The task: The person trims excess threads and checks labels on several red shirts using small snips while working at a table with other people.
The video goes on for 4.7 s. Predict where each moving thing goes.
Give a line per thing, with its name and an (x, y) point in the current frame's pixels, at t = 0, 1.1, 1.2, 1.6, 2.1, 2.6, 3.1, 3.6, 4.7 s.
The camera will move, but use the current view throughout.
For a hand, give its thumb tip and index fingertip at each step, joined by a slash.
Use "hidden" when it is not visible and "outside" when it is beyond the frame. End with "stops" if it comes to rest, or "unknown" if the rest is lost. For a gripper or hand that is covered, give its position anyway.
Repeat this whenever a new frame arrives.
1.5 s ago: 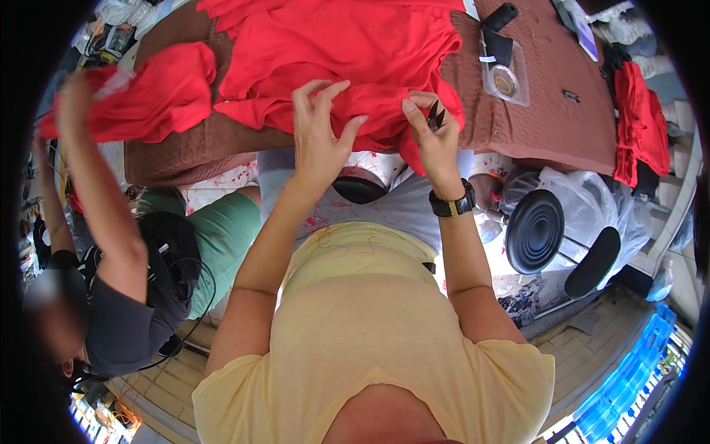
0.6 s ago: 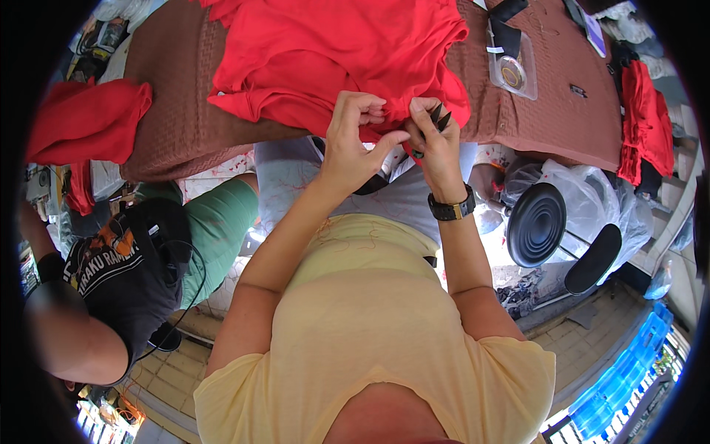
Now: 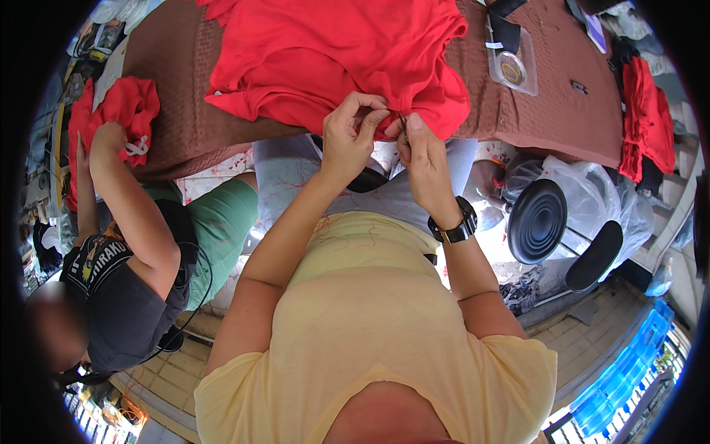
small black thread snips: (404, 124) (440, 119) (425, 119) (431, 108) (436, 111) (438, 111) (439, 112) (398, 118) (432, 110)
left hand: (383, 110)/(380, 107) (383, 126)/(379, 124) (388, 137)/(379, 134) (395, 113)/(382, 100) (390, 107)/(385, 99) (399, 109)/(387, 102) (395, 112)/(390, 108) (387, 112)/(384, 110) (379, 103)/(376, 93)
right hand: (413, 117)/(396, 133) (406, 108)/(414, 123) (403, 104)/(411, 115) (415, 95)/(418, 113) (422, 91)/(428, 118) (422, 90)/(427, 116) (433, 92)/(425, 107) (406, 115)/(396, 140) (405, 100)/(405, 95)

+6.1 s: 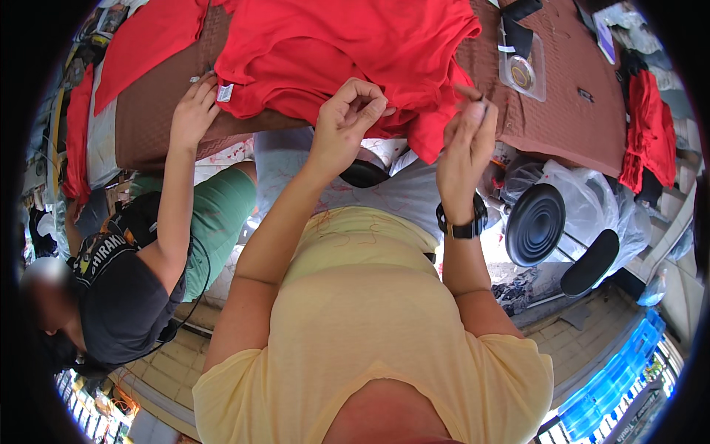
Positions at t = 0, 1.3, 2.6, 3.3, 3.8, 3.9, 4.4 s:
small black thread snips: (481, 105) (439, 122) (402, 126) (421, 123) (440, 114) (436, 112) (432, 109)
left hand: (384, 103)/(382, 101) (387, 105)/(376, 81) (387, 105)/(387, 106) (373, 129)/(370, 120) (379, 86)/(371, 81) (378, 84)/(370, 78) (381, 95)/(378, 89)
right hand: (467, 100)/(442, 99) (408, 105)/(419, 90) (404, 98)/(394, 131) (420, 101)/(412, 122) (415, 102)/(413, 93) (412, 99)/(411, 92) (408, 102)/(406, 105)

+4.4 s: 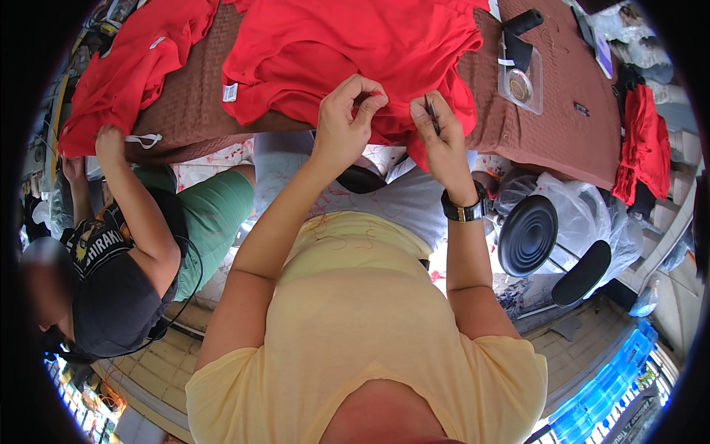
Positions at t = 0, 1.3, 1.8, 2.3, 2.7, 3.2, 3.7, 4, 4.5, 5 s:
red shirt: (352, 61) (350, 66) (350, 65) (355, 64) (368, 71) (359, 52) (363, 58) (365, 47) stops
small black thread snips: (433, 118) (403, 132) (423, 128) (450, 131) (446, 127) (454, 103) (530, 102) (504, 90) (502, 113) (450, 117)
left hand: (384, 102)/(382, 95) (388, 110)/(387, 109) (384, 118)/(382, 115) (372, 115)/(372, 102) (376, 51)/(372, 46) (390, 96)/(391, 77) (288, 96)/(285, 75) (350, 81)/(344, 67) (440, 88)/(429, 67) (412, 81)/(415, 78)
right hand: (410, 110)/(408, 112) (403, 104)/(392, 130) (423, 111)/(413, 131) (420, 122)/(428, 113) (428, 125)/(433, 118) (422, 92)/(437, 91) (501, 79)/(504, 85) (477, 72)/(474, 69) (464, 87)/(476, 77) (430, 98)/(434, 95)

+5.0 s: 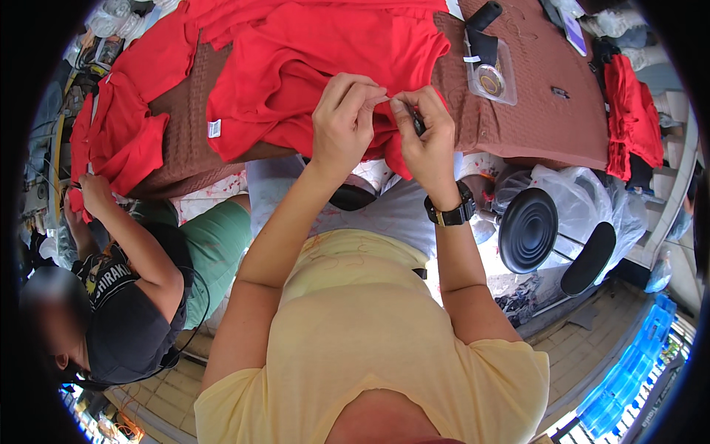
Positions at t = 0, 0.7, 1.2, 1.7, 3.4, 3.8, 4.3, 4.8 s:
red shirt: (327, 69) (328, 76) (328, 78) (325, 78) (329, 86) (329, 76) (327, 77) (316, 82)
small black thread snips: (418, 122) (400, 128) (388, 132) (394, 134) (433, 122) (437, 133) (451, 140) (380, 119)
left hand: (377, 94)/(377, 90) (370, 100)/(371, 105) (373, 106)/(370, 105) (375, 110)/(369, 107) (345, 139)/(345, 123) (376, 121)/(373, 108) (369, 132)/(373, 94) (250, 121)/(239, 119)
right hand: (396, 107)/(399, 103) (398, 120)/(375, 131) (398, 119)/(379, 143) (397, 116)/(381, 139) (405, 118)/(406, 113) (400, 129)/(414, 122) (412, 131)/(428, 127) (351, 112)/(353, 103)

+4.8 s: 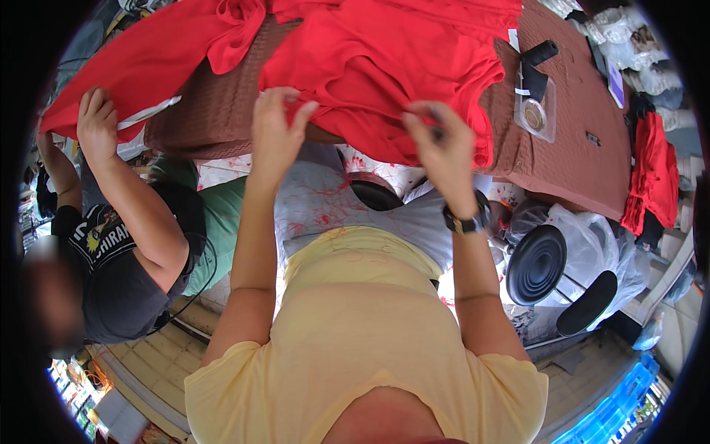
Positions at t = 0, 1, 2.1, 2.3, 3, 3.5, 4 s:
red shirt: (383, 80) (378, 84) (392, 81) (388, 79) (401, 74) (395, 95) (390, 71)
small black thread snips: (437, 131) (456, 72) (484, 166) (508, 153) (436, 119) (480, 124) outside
left hand: (306, 101)/(296, 96) (287, 129)/(278, 127) (276, 80)/(266, 74) (278, 92)/(268, 87) (376, 128)/(374, 113) (356, 116)/(348, 111) (337, 36)/(326, 23)
right hand: (412, 117)/(414, 109) (428, 66)/(428, 61) (462, 159)/(473, 155) (486, 144)/(497, 143) (397, 117)/(408, 112) (447, 105)/(466, 95) outside

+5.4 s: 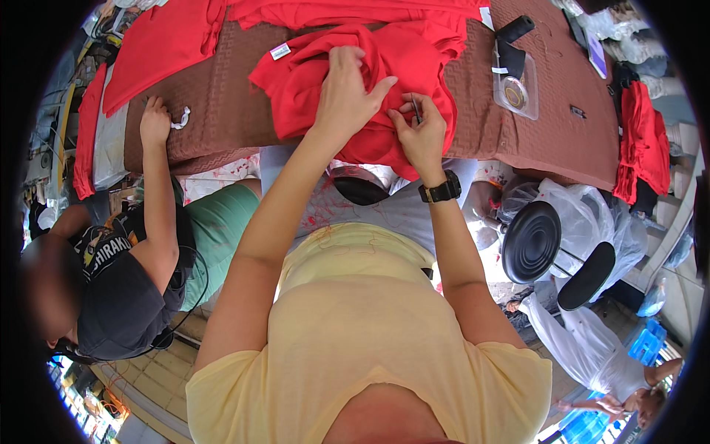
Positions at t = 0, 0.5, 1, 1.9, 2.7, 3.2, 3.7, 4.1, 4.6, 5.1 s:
red shirt: (372, 83) (368, 90) (363, 89) (360, 92) stops
small black thread snips: (417, 112) (418, 116) (418, 117) (417, 111) (371, 113) (388, 124) (369, 122) (367, 119) (406, 129) (402, 132)
left hand: (385, 75)/(359, 55) (349, 57)/(352, 56) (367, 110)/(355, 100) (354, 108)/(356, 113) (361, 113)/(362, 117) (361, 112)/(360, 112) (357, 116)/(357, 120) (360, 119)/(360, 121) (362, 124)/(356, 120) (357, 118)/(356, 120)
right hand: (391, 110)/(404, 96) (392, 112)/(402, 101) (392, 114)/(403, 103) (402, 102)/(396, 105) (372, 101)/(375, 134) (391, 105)/(386, 141) (376, 115)/(377, 142) (371, 108)/(380, 139) (403, 105)/(397, 141) (378, 123)/(386, 134)

